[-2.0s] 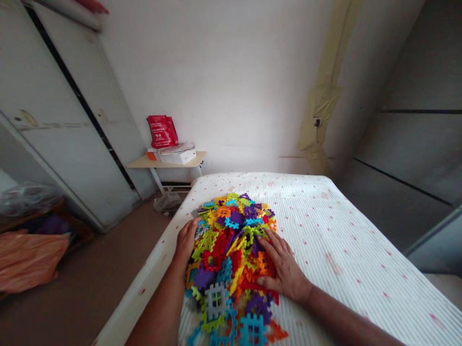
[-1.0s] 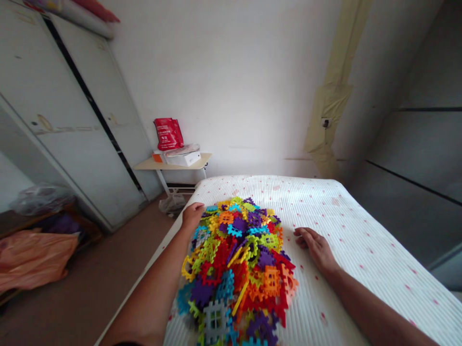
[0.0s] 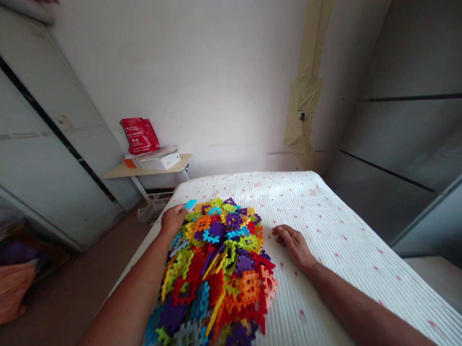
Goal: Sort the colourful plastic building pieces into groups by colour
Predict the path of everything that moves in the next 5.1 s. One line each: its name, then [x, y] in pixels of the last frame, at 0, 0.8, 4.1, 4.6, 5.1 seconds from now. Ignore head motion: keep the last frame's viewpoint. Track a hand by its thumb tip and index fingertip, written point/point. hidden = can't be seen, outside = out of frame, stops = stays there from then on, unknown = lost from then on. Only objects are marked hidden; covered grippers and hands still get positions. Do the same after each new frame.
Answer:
light blue square tile: [190, 205] [278, 224] [307, 192] [304, 189] [307, 188]
left hand: [189, 209]/[190, 208] [267, 224]/[270, 225] unknown
right hand: [280, 228]/[274, 235] [313, 210]/[306, 216] [314, 194]/[309, 190] [305, 192]/[303, 187] [308, 191]/[311, 182]

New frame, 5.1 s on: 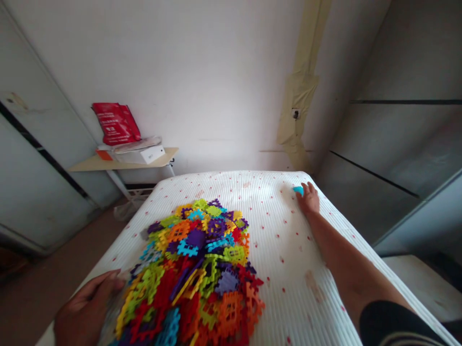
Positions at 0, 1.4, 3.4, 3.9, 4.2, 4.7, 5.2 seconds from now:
solid purple square tile: hidden hidden [308, 213] [308, 203] stops
left hand: [115, 277]/[117, 277] [95, 281]/[99, 275] unknown
right hand: [298, 193]/[302, 184] [204, 237]/[202, 225] [313, 221]/[305, 212] [314, 209]/[305, 203] [312, 208]/[303, 202] [310, 210]/[303, 202] [311, 208]/[307, 198]

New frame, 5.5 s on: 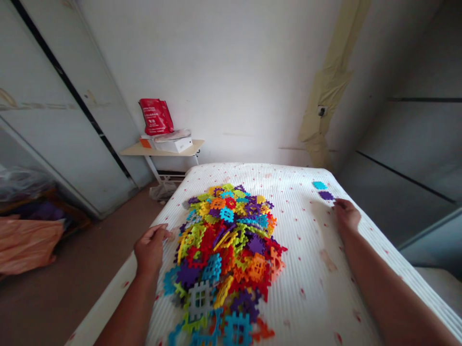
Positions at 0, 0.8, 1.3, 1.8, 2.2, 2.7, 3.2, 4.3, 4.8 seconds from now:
lime green square tile: hidden hidden hidden hidden hidden hidden hidden [313, 206] [338, 207]
left hand: [166, 228]/[166, 225] [164, 228]/[164, 225] [166, 227]/[168, 226] [202, 222]/[210, 221] [205, 224]/[211, 224] [208, 229]/[213, 226] [205, 220]/[206, 222] unknown
right hand: [335, 206]/[333, 201] [258, 254]/[253, 254] [264, 240]/[257, 234] [267, 239]/[260, 231] [265, 240]/[260, 233] [265, 240]/[260, 232] [271, 234]/[265, 228] [306, 213]/[300, 200] [337, 212]/[330, 207]

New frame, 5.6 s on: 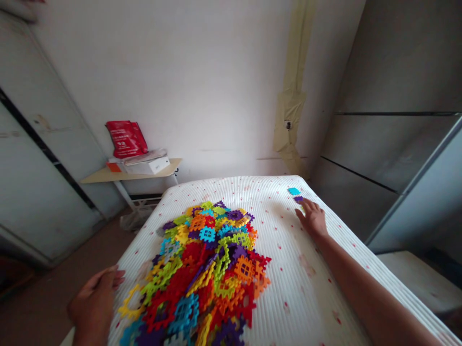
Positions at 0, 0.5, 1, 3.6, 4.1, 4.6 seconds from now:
right hand: [296, 209]/[296, 202] [230, 226]/[229, 221] [245, 228]/[243, 232] [307, 211]/[311, 206] stops

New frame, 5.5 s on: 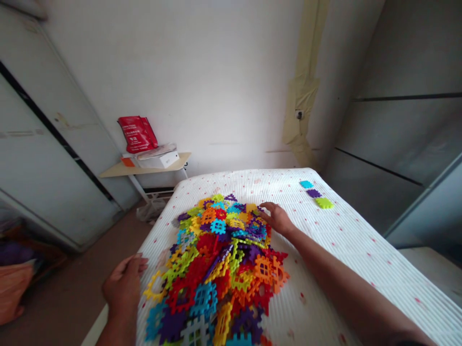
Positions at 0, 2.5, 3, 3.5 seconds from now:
yellow square tile: [252, 209] [336, 216] [332, 216] [336, 218]
purple square frame piece: [261, 210] [273, 217] stops
right hand: [261, 213]/[260, 209] [333, 220]/[333, 214] [331, 219]/[332, 215] [273, 212]/[267, 211]

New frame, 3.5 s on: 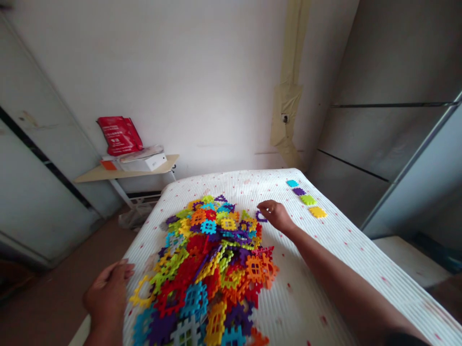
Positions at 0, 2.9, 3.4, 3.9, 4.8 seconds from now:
right hand: [262, 210]/[256, 209] [317, 212]/[321, 204] [314, 212]/[318, 206] [313, 212]/[317, 208] [318, 208]/[327, 202]

